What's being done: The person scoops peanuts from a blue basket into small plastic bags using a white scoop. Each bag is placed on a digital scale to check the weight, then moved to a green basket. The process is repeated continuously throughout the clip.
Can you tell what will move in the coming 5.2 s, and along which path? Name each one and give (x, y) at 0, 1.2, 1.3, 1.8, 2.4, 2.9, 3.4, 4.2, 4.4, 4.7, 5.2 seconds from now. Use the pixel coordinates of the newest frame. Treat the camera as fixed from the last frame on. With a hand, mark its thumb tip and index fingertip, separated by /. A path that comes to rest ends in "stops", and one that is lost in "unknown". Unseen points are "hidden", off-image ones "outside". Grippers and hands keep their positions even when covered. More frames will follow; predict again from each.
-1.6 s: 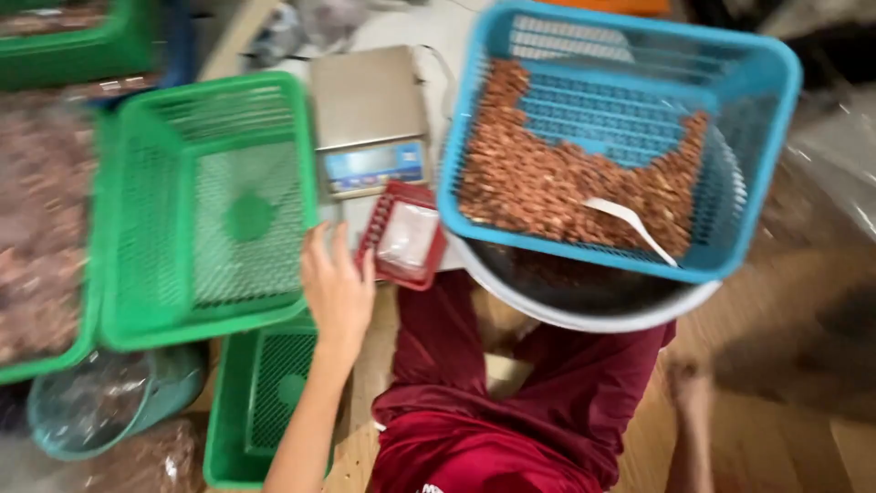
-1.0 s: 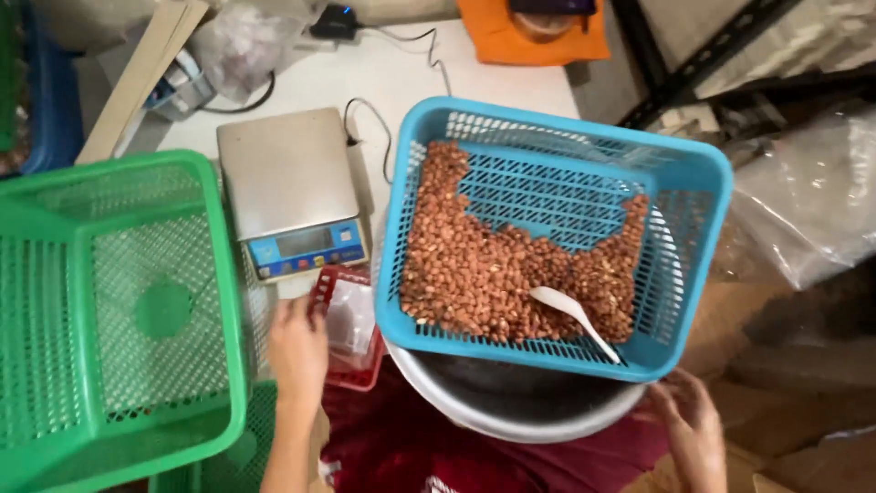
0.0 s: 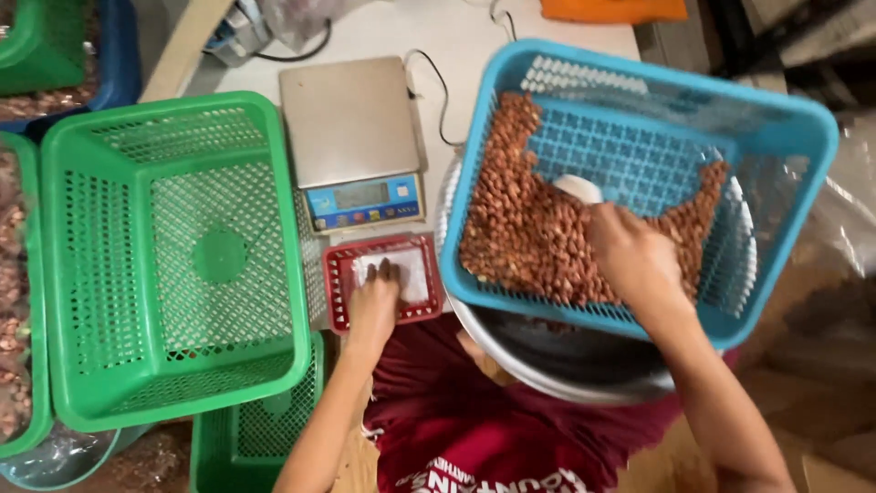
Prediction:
white plastic scoop: (589, 197) (629, 222) (603, 232) (621, 231) (656, 216) (702, 276) (606, 232) (620, 233) (617, 237) (629, 250) (670, 229)
small clear plastic bag: hidden hidden (388, 273) (435, 219) (535, 206) (358, 149) (369, 141) stops
small clear plastic bag: hidden hidden hidden hidden hidden hidden hidden (384, 273) (412, 246) (546, 211) (551, 221)
left hand: (397, 299)/(394, 278) (389, 287)/(390, 271) (387, 282)/(386, 273) (436, 224)/(432, 225) (551, 234)/(529, 145) (385, 165)/(389, 144) (392, 298)/(397, 286) (388, 290)/(391, 278) (404, 252)/(403, 251) (553, 249)/(562, 246) (571, 247)/(562, 176)
right hand: (593, 226)/(599, 217) (644, 232)/(626, 228) (614, 233)/(593, 231) (650, 228)/(618, 225) (657, 261)/(651, 249) (729, 282)/(717, 284) (621, 230)/(598, 232) (653, 234)/(621, 234) (648, 238)/(623, 240) (658, 246)/(633, 245) (674, 278)/(664, 255)

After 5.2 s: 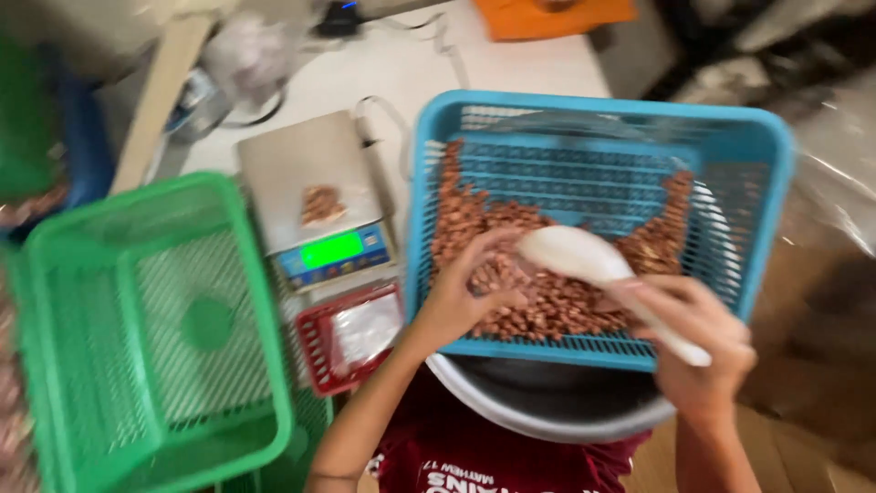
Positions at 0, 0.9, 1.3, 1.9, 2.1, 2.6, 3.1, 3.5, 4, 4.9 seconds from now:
white plastic scoop: (609, 278) (602, 287) (615, 285) (621, 282) (610, 275) (618, 281) (624, 268) (538, 226) (622, 311) (570, 286)
small clear plastic bag: (324, 205) (304, 196) (346, 230) (517, 302) (510, 297) (315, 210) (169, 226) (216, 241) stops
small clear plastic bag: (500, 271) (345, 214) (345, 214) (345, 214) (345, 214) (348, 198) (185, 221) (219, 242) stops
small clear plastic bag: hidden hidden hidden hidden hidden hidden hidden hidden (359, 324) (463, 266)
left hand: (527, 292)/(509, 221) (332, 182)/(286, 151) (392, 232)/(279, 185) (520, 329)/(514, 235) (525, 329)/(496, 226) (329, 185)/(333, 177) (180, 209)/(177, 215) (241, 248)/(214, 236) (360, 346)/(364, 328) (455, 286)/(455, 291)
right hand: (632, 316)/(618, 294) (629, 283)/(606, 275) (631, 279)/(615, 278) (654, 307)/(626, 278) (646, 319)/(625, 278) (654, 295)/(644, 275) (657, 274)/(645, 258) (558, 229)/(545, 228) (656, 302)/(639, 306) (615, 277)/(583, 270)

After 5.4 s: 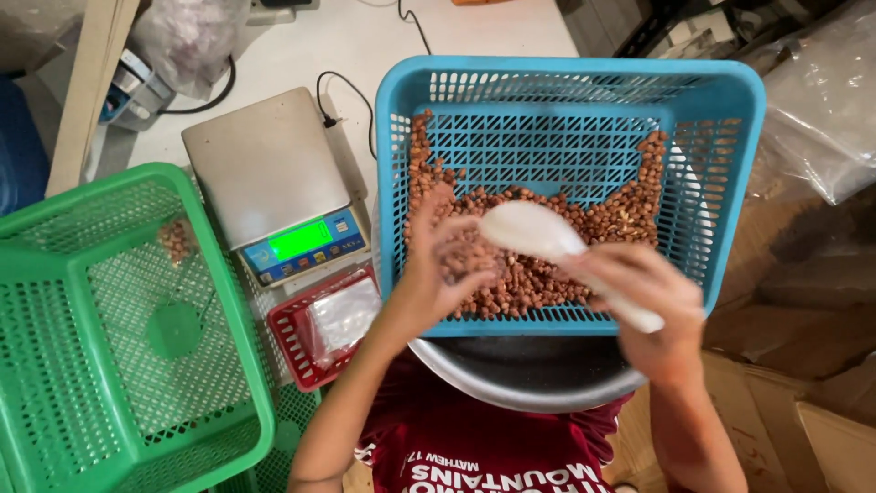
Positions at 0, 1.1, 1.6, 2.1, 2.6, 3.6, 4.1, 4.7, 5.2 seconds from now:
white plastic scoop: (568, 255) (552, 248) (546, 251) (521, 265) (489, 303) (558, 252) (579, 246) stops
small clear plastic bag: (465, 255) (274, 179) (274, 179) (274, 179) (274, 179) (262, 178) (451, 277) (267, 212) (75, 222)
small clear plastic bag: hidden (342, 307) (342, 305) (364, 286) (427, 284) (294, 205) (294, 205) (303, 208) (72, 215)
left hand: (493, 271)/(447, 184) (352, 343)/(353, 322) (345, 317)/(336, 312) (378, 289)/(362, 296) (464, 304)/(419, 232) (288, 175)/(250, 139) (470, 294)/(438, 233) (277, 189)/(301, 191) (71, 205)/(60, 214)
right hand: (581, 292)/(572, 266) (593, 239)/(564, 231) (585, 246)/(560, 237) (561, 252)/(531, 247) (533, 327)/(498, 314) (592, 250)/(565, 238) (617, 264)/(591, 237) (603, 260)/(591, 237) (604, 253)/(592, 237)

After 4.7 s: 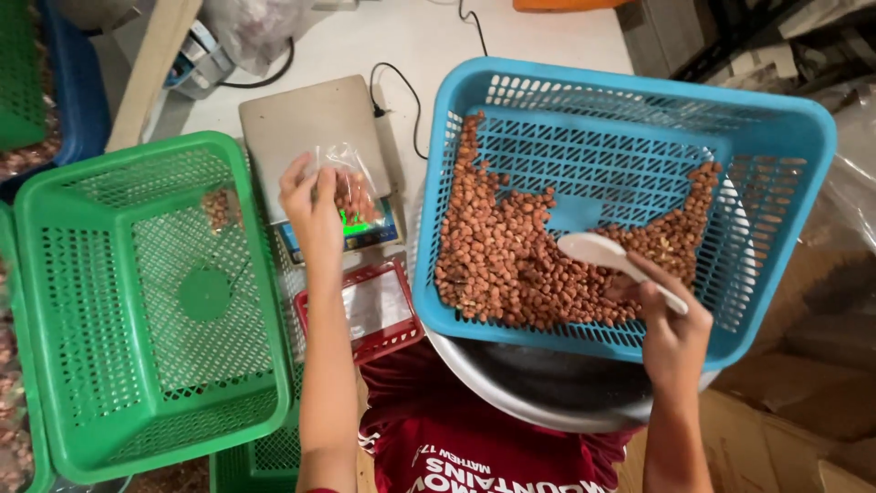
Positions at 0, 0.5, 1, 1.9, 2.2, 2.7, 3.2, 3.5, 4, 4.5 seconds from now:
white plastic scoop: (619, 262) (621, 262) (620, 196) (645, 286) (606, 267) (603, 270) (645, 259) (710, 299) (590, 268) (600, 265)
small clear plastic bag: (315, 189) (139, 174) (209, 208) (181, 222) stops
small clear plastic bag: (350, 189) (137, 167) (220, 206) hidden hidden hidden hidden hidden hidden hidden
small clear plastic bag: hidden hidden hidden (367, 297) (378, 302) (476, 232) (507, 256) (324, 186) (318, 166) (318, 166)
left hand: (330, 167)/(351, 172) (138, 158)/(127, 165) (254, 206)/(227, 193) (382, 314)/(375, 296) (370, 306)/(367, 302) (481, 252)/(476, 256) (530, 286)/(506, 194) (331, 170)/(334, 175) (370, 311)/(378, 309) (372, 326)/(377, 310)
right hand: (649, 280)/(638, 256) (649, 274)/(637, 256) (636, 222)/(627, 198) (667, 291)/(648, 289) (628, 265)/(596, 263) (646, 267)/(615, 255) (653, 311)/(651, 267) (737, 300)/(719, 296) (609, 261)/(582, 259) (644, 261)/(611, 255)

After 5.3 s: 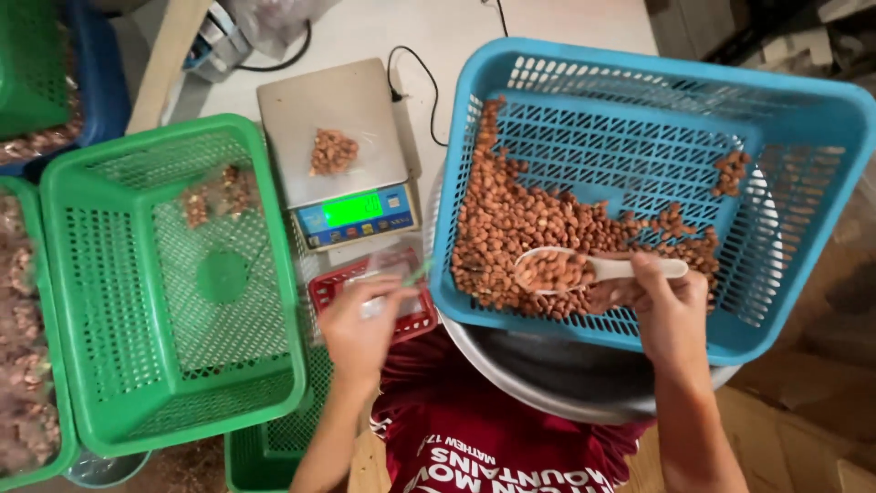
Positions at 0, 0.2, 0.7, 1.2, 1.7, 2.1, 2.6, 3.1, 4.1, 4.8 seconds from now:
white plastic scoop: (594, 270) (574, 280) (643, 264) (692, 254) (694, 254) (702, 272) (702, 278) (701, 275) (698, 275) (679, 256)
small clear plastic bag: (333, 152) (333, 152) (333, 152) (322, 145) (392, 169) (568, 336) (561, 317) (555, 321) (291, 96) (252, 147)
small clear plastic bag: (397, 271) (483, 262) (463, 242) (359, 163) (353, 162) (347, 161) (347, 161) (347, 161) (347, 161) (263, 142)
left hand: (412, 287)/(403, 286) (500, 290)/(494, 287) (482, 240)/(432, 163) (341, 136)/(346, 117) (408, 166)/(326, 101) (578, 327)/(564, 255) (565, 324)/(567, 273) (551, 280)/(574, 282) (272, 57)/(288, 63) (258, 124)/(228, 109)
right hand: (627, 248)/(601, 260) (619, 261)/(584, 263) (655, 303)/(653, 280) (729, 284)/(722, 251) (727, 278)/(719, 249) (742, 295)/(723, 267) (743, 299)/(721, 272) (740, 296)/(720, 270) (737, 292)/(717, 270) (715, 265)/(690, 246)

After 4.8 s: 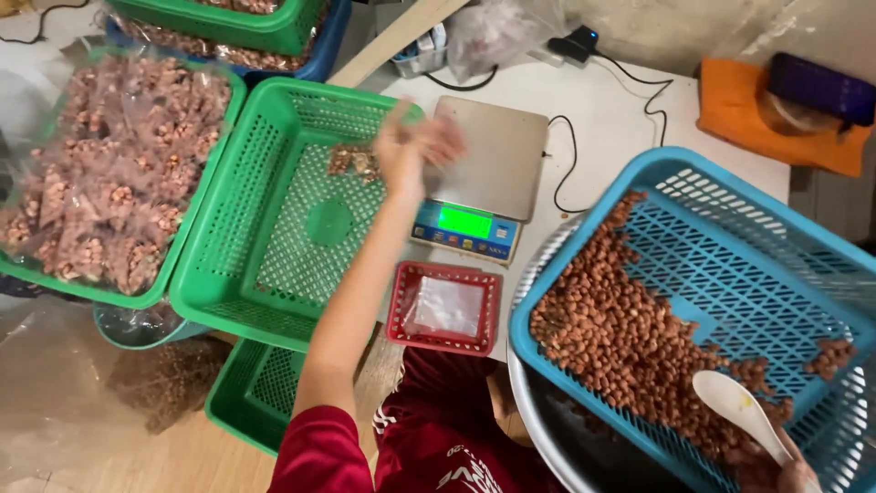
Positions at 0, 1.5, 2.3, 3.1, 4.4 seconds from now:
white plastic scoop: (750, 418) (683, 349) (694, 311) (843, 370) (726, 387)
small clear plastic bag: (422, 140) (376, 159) stops
small clear plastic bag: (441, 141) (354, 152) stops
small clear plastic bag: hidden hidden hidden (457, 300) (659, 367)
left hand: (442, 126)/(426, 105) (439, 320)/(451, 298) (457, 318)/(457, 307) (453, 318)/(463, 306) (669, 395)/(705, 333)
right hand: (790, 443)/(763, 414) (694, 380)/(681, 347) (723, 311)/(707, 307) (869, 401)/(859, 382) (753, 425)/(740, 402)

